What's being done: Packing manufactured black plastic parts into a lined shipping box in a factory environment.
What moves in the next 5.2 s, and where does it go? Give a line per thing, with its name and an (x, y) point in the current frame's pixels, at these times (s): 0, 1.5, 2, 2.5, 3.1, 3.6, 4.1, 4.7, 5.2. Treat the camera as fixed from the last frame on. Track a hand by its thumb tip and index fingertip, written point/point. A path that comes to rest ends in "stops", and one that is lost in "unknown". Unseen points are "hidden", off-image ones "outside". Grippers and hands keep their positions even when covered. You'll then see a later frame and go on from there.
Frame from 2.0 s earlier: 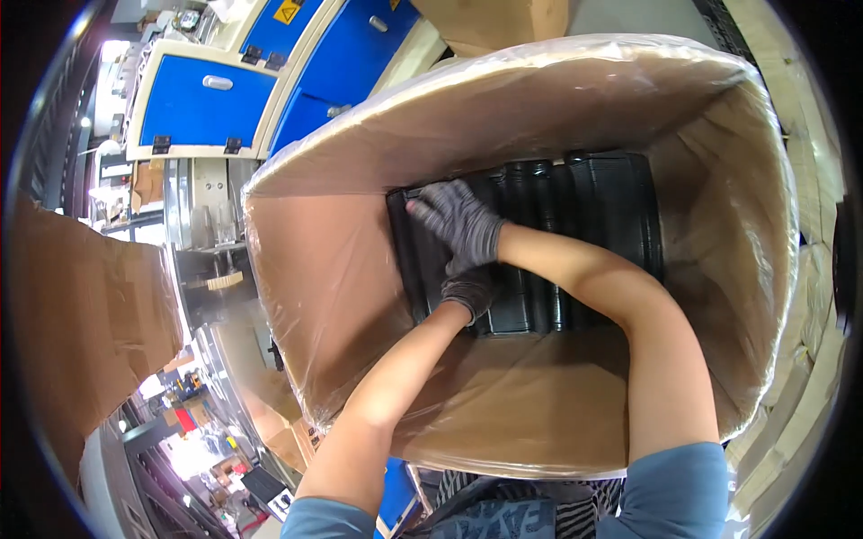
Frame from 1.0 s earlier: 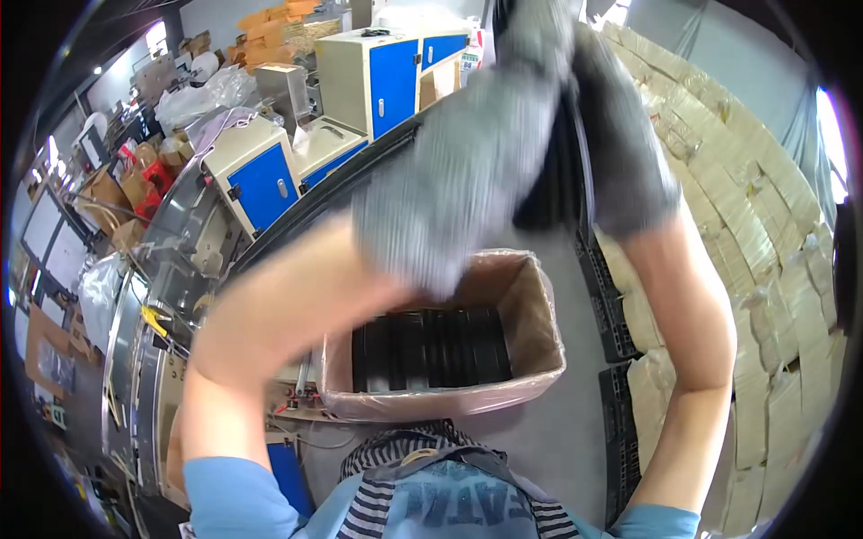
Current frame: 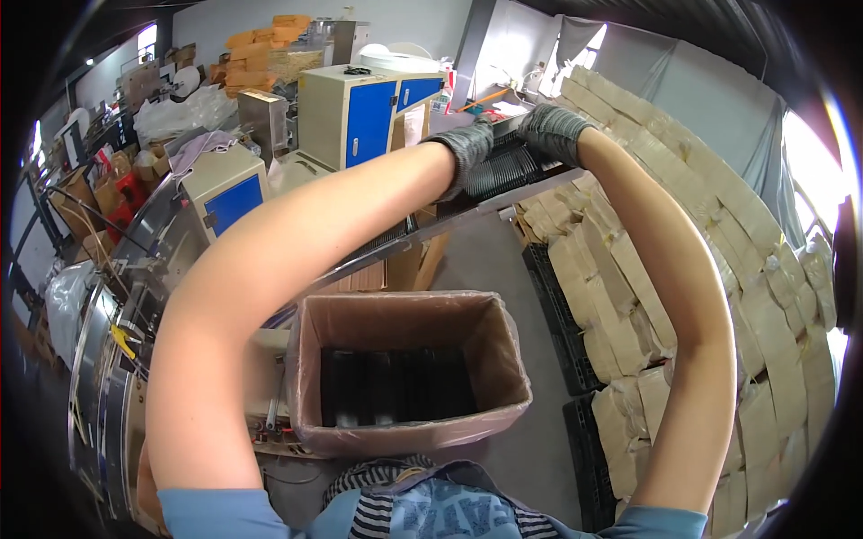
stack of nested black plastic cutlery: (507, 164) (463, 184) hidden hidden hidden hidden hidden hidden (497, 168)
stack of nested black plastic cutlery: hidden hidden hidden (362, 421) (356, 425) (356, 423) (411, 344) (577, 228) (545, 132)
left hand: (441, 155)/(462, 127) (380, 240)/(386, 209) (358, 417)/(359, 401) (371, 443)/(364, 440) (365, 448)/(361, 445) (358, 436)/(357, 427) (398, 406)/(385, 400) (548, 152)/(528, 167) (503, 156)/(507, 128)
right hand: (526, 135)/(526, 141) (482, 149)/(485, 144) (432, 395)/(428, 387) (369, 420)/(357, 391) (369, 422)/(354, 387) (364, 419)/(354, 385) (410, 322)/(423, 325) (576, 156)/(546, 134) (540, 102)/(536, 104)

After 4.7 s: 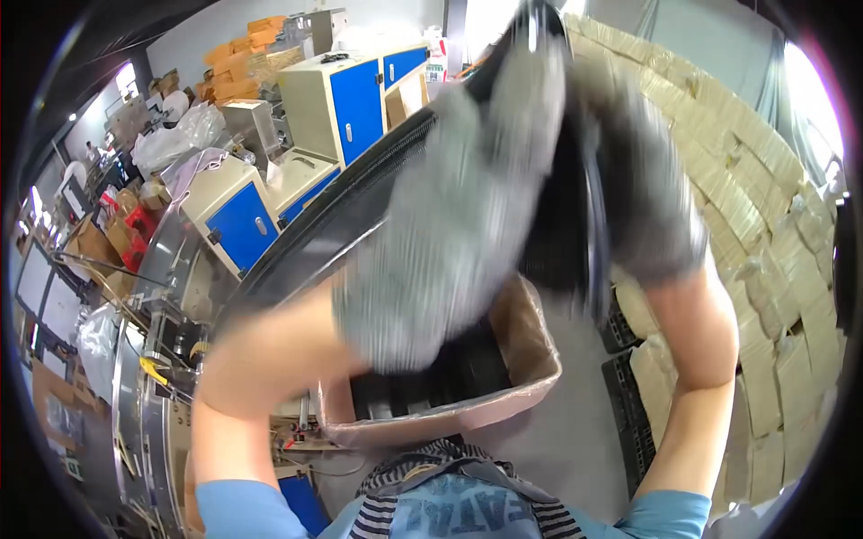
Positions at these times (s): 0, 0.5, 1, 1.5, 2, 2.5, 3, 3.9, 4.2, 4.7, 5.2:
stack of nested black plastic cutlery: (560, 189) (514, 76) (507, 94) (495, 106) (495, 106) (495, 106) (495, 106) (495, 106) (495, 106) (495, 106) hidden
stack of nested black plastic cutlery: hidden hidden hidden hidden (410, 401) (409, 410) (379, 386) (554, 58) (548, 77) (539, 84) hidden
left hand: (505, 97)/(492, 120) (471, 112)/(471, 80) (425, 83)/(445, 58) (349, 184)/(364, 153) (293, 469)/(282, 466) (356, 530)/(353, 529) (347, 457)/(336, 446) (518, 65)/(520, 39) (500, 92)/(499, 76) (507, 78)/(497, 77) (402, 374)/(393, 350)
right hand: (528, 93)/(492, 74) (499, 42)/(495, 46) (519, 75)/(517, 75) (556, 77)/(540, 61) (416, 412)/(403, 388) (412, 421)/(398, 401) (376, 390)/(378, 368) (563, 26)/(539, 17) (553, 63)/(541, 62) (549, 66)/(557, 68) (445, 355)/(435, 338)

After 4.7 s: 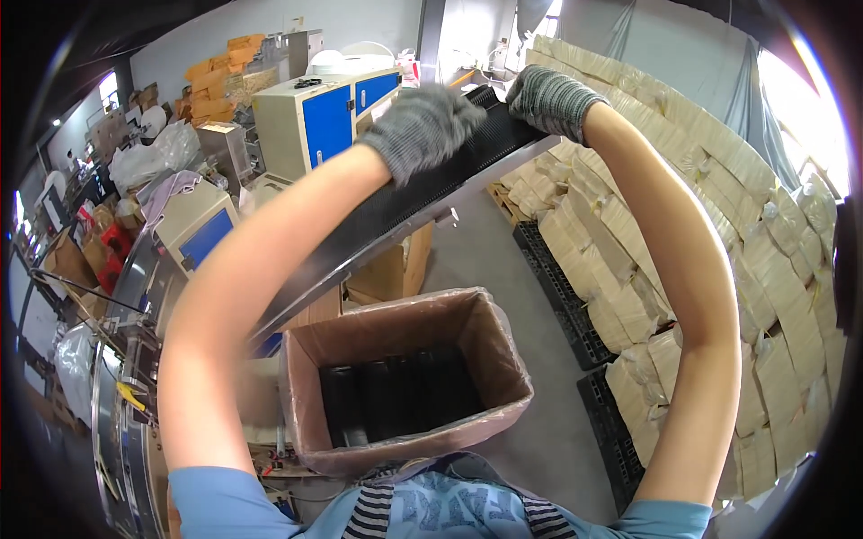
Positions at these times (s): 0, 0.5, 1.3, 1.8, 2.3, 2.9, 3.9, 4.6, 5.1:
bunch of black plastic spoons: (212, 523) (212, 523) (212, 523) (219, 526) (226, 531) (197, 538) (192, 532) (191, 534) (196, 526)
left hand: (474, 124)/(466, 122) (377, 403)/(368, 381) (234, 528)/(214, 532) (234, 517)/(227, 520) outside (209, 533)/(206, 528) (194, 531)/(197, 528) (191, 528)/(195, 527) (205, 519)/(208, 518)
right hand: (518, 107)/(525, 109) (417, 386)/(407, 371) outside/(277, 535) (276, 519)/(269, 512) (226, 522)/(224, 522) (187, 510)/(192, 504) (210, 537)/(212, 528) (198, 521)/(201, 518) (189, 512)/(190, 509)

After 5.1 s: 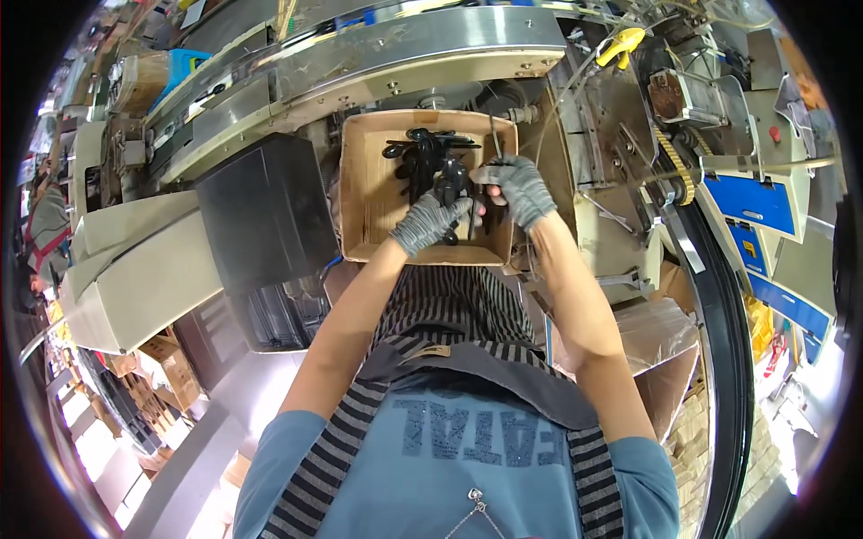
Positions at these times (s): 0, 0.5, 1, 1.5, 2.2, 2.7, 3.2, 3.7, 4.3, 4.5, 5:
bunch of black plastic spoons: (450, 189) (450, 236) (414, 229) (389, 262) (399, 280) (397, 279) (391, 276) (390, 278) (381, 213) (396, 208) (396, 210)
small handful of black plastic spoons: (425, 148) (425, 148) (425, 148) (425, 148) (428, 161) (434, 149) (441, 150) (408, 161) (408, 173) (415, 189) (433, 181)
left hand: (469, 199)/(465, 192) (439, 248)/(440, 218) (420, 235)/(429, 245) (413, 278)/(417, 272) (425, 301)/(423, 286) (421, 304)/(419, 289) (418, 299)/(419, 289) (418, 300)/(417, 286) (412, 207)/(407, 204) (422, 202)/(414, 197) (417, 213)/(413, 228)
right hand: (474, 173)/(480, 173) (451, 250)/(446, 239) (437, 249)/(431, 236) (454, 142)/(448, 135) (431, 167)/(425, 159) (449, 147)/(448, 137) (450, 157)/(455, 140) (418, 159)/(416, 144) (425, 184)/(434, 164) (426, 212)/(438, 190) (455, 170)/(455, 158)

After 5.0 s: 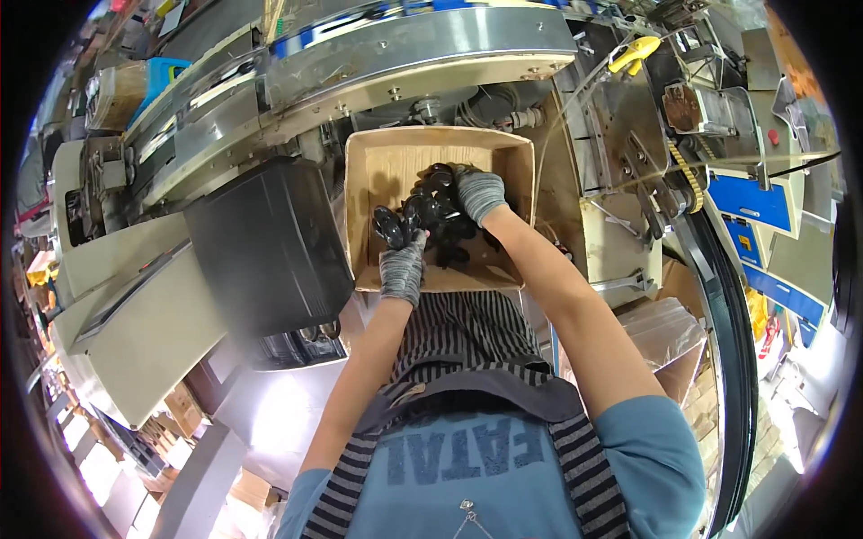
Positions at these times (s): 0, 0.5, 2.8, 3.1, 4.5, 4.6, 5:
bunch of black plastic spoons: (402, 228) (418, 213) (354, 338) (371, 349) (390, 357) (395, 363) (384, 370)
yellow air blow gun: (634, 54) (634, 54) (463, 373) (441, 380) (407, 410) (402, 403) (412, 405)
left hand: (424, 229)/(420, 245) (451, 220)/(437, 198) (362, 344)/(360, 332) (343, 349)/(368, 329) (393, 367)/(391, 357) (392, 369)/(384, 361) (396, 377)/(402, 363)
right hand: (458, 180)/(458, 167) (438, 212)/(450, 200) (460, 367)/(456, 358) (454, 383)/(456, 365) (433, 401)/(444, 376) (437, 398)/(437, 376) (443, 392)/(446, 365)

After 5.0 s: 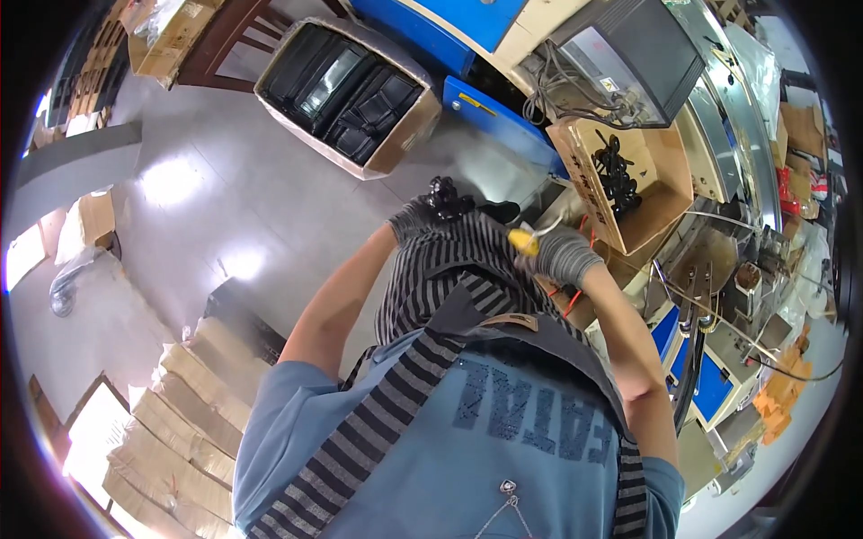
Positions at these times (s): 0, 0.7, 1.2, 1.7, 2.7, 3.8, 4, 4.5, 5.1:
bunch of black plastic spoons: (444, 202) (437, 190) (455, 195) (503, 214) (722, 224) (725, 199) (738, 210) (732, 200) (720, 208)
yellow air blow gun: (523, 243) (528, 266) (560, 243) (704, 257) (768, 259) stops
left hand: (453, 217)/(462, 215) (446, 183)/(453, 184) (433, 192)/(437, 181) (509, 237)/(522, 222) (710, 254)/(706, 248) (708, 232)/(714, 217) (721, 242)/(727, 235) (726, 228)/(730, 207) (696, 223)/(696, 215)
right hand: (517, 266)/(531, 250) (516, 277)/(524, 255) (538, 264)/(546, 251) (678, 253)/(684, 243) (743, 238)/(734, 220) (734, 228)/(727, 231) (734, 219)/(743, 220) (729, 228)/(739, 222) (739, 234)/(742, 226)

